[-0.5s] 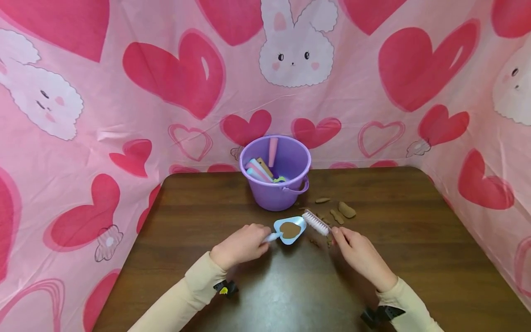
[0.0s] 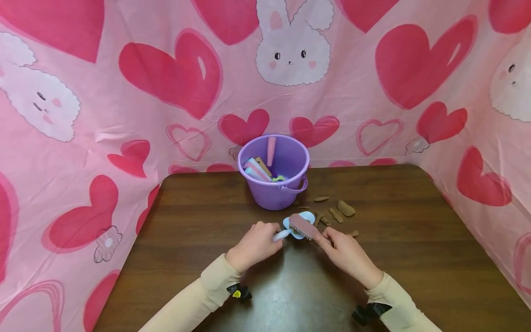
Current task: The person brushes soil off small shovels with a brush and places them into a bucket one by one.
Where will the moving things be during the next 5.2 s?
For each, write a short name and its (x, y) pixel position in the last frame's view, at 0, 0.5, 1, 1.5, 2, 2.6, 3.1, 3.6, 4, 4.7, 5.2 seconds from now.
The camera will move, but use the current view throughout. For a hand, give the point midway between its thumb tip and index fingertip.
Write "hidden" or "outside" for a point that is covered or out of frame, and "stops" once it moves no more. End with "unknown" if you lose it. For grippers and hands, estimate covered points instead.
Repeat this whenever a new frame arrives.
pink cleaning brush: (307, 230) (313, 227) (307, 228) (310, 223) (307, 225) (313, 219) (309, 222) (317, 218) (310, 220) (314, 221) (319, 216)
right hand: (321, 243) (328, 243) (319, 242) (323, 239) (320, 240) (324, 236) (322, 238) (328, 234) (324, 236) (328, 236) (332, 233)

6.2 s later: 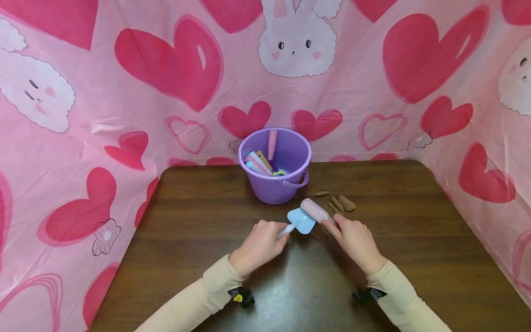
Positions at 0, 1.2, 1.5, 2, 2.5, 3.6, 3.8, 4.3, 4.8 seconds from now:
pink cleaning brush: (318, 213) (312, 230) (311, 230) (324, 215) (312, 231) (329, 216) (322, 228) (329, 212) (328, 216)
right hand: (331, 231) (320, 238) (321, 236) (337, 227) (324, 237) (341, 229) (330, 235) (342, 227) (340, 228)

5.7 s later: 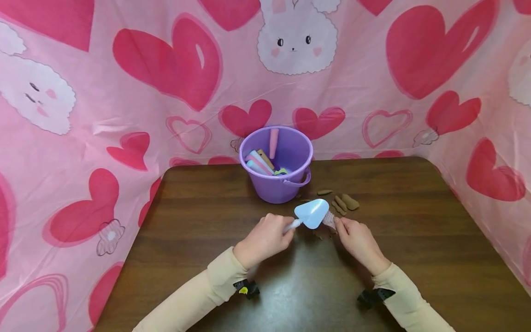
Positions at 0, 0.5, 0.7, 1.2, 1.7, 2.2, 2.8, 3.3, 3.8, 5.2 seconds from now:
small light blue shovel: (308, 215) (309, 217) (309, 219) (291, 188) (281, 164) (282, 170) stops
pink cleaning brush: (330, 220) (332, 214) (333, 210) (334, 211) (331, 216) (329, 218) (343, 216) (346, 217) (360, 213) (379, 222)
left hand: (292, 234) (293, 236) (291, 237) (275, 204) (270, 169) (270, 167) (255, 194) (255, 210) (255, 215) (252, 218)
right hand: (339, 230) (343, 226) (349, 224) (346, 227) (344, 231) (341, 233) (349, 235) (353, 236) (367, 232) (390, 242)

